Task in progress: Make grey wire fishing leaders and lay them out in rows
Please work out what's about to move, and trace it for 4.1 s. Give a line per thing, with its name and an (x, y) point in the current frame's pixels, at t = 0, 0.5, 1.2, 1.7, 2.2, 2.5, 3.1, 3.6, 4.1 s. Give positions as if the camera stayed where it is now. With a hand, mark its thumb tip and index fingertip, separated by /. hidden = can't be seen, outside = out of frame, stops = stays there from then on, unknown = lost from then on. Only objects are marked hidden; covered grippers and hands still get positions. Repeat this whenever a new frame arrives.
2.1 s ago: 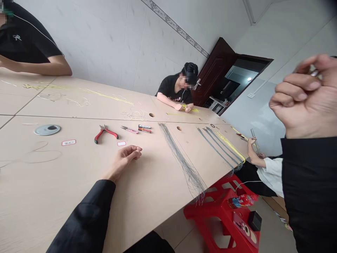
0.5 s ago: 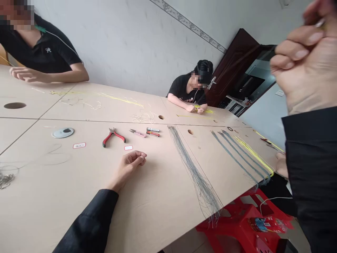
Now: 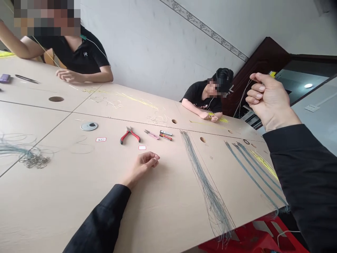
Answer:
yellow and black lighter: (272, 74) (278, 91) (271, 158) (244, 210) (230, 204) (233, 205) (224, 196) (169, 177) (156, 175)
grey wire leader: (240, 103) (237, 98) (221, 151) (212, 180) (208, 170) (208, 171) (204, 166) hidden hidden
left hand: (159, 159)/(159, 160) (158, 159)/(159, 160) (160, 159)/(159, 160) (162, 160)/(159, 162) (161, 160)/(159, 162) (161, 160)/(160, 161) (159, 159)/(159, 160) (153, 156)/(158, 160) (15, 173)/(20, 170)
right hand: (253, 75)/(255, 76) (259, 92)/(260, 92) (257, 158)/(256, 159) (231, 209)/(246, 222) (226, 205)/(219, 191) (228, 207)/(222, 199) (218, 194)/(215, 191) (164, 177)/(164, 173) (152, 176)/(152, 178)

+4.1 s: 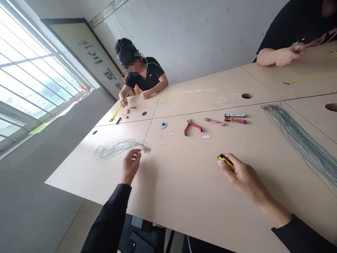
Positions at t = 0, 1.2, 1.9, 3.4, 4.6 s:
yellow and black lighter: (226, 162) (226, 163) (232, 162) (235, 143) (235, 143)
grey wire leader: hidden (155, 176) (155, 179) (178, 146) (179, 149)
left hand: (141, 153)/(143, 151) (163, 228)/(173, 214) (170, 224)/(179, 218) (223, 146)/(223, 138) (223, 141)/(223, 145)
right hand: (220, 162)/(223, 165) (220, 163)/(220, 164) (221, 161)/(221, 163) (225, 142)/(230, 149) (225, 141)/(227, 148)

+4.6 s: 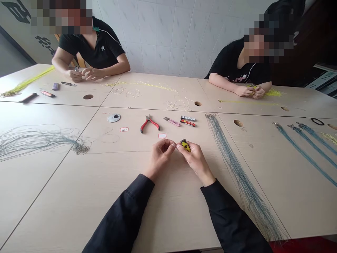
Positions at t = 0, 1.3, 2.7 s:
right hand: (178, 144)/(178, 150) (186, 138)/(186, 153) (175, 146)/(175, 152)

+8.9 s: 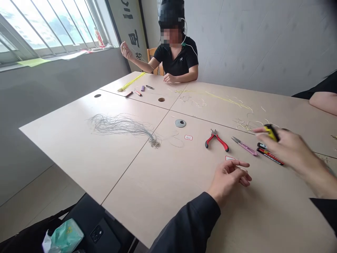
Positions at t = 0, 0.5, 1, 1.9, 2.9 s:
yellow and black lighter: (271, 133) (169, 143) (158, 130) (154, 129) (155, 127)
left hand: (245, 174)/(251, 168) (136, 137)/(143, 130) (142, 135)/(149, 130) (143, 135)/(149, 131) (143, 136)/(149, 134)
right hand: (258, 137)/(254, 133) (165, 146)/(165, 148) (156, 132)/(154, 133) (154, 133)/(155, 135) (152, 131)/(158, 132)

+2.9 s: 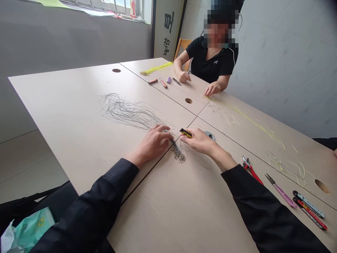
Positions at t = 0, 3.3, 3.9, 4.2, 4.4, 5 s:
yellow and black lighter: (186, 134) hidden outside outside outside outside
grey wire leader: (203, 163) outside outside outside outside outside
left hand: (168, 140)/(175, 139) (169, 132)/(175, 128) (167, 151)/(175, 150) (167, 148)/(176, 142) (166, 137)/(169, 128) (315, 243)/(299, 235)
right hand: (181, 137)/(187, 141) outside outside outside outside outside

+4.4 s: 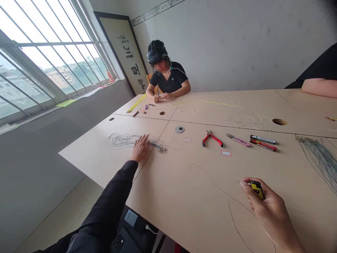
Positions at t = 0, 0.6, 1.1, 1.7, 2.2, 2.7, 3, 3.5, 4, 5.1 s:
yellow and black lighter: (256, 189) (246, 167) (257, 165) (254, 167) (253, 169) (255, 168) (256, 168) (254, 167) (253, 168) (251, 170)
grey wire leader: (238, 202) (252, 223) (248, 215) (249, 216) (249, 216) (250, 217) (251, 218) (249, 216) (249, 217) (248, 219)
left hand: (149, 143)/(150, 137) (224, 156)/(224, 158) (238, 163)/(236, 166) (238, 163)/(235, 166) (239, 165)/(238, 169) (240, 165)/(236, 166) (244, 167)/(241, 167) (241, 163)/(240, 166) (240, 162)/(235, 165) (239, 166)/(235, 171)
right hand: (242, 184)/(243, 187) (234, 165)/(232, 169) (243, 161)/(239, 164) (242, 164)/(240, 167) (243, 166)/(241, 169) (243, 164)/(252, 175) (245, 164)/(254, 176) (241, 165)/(244, 173) (241, 165)/(238, 170) (240, 171)/(242, 174)

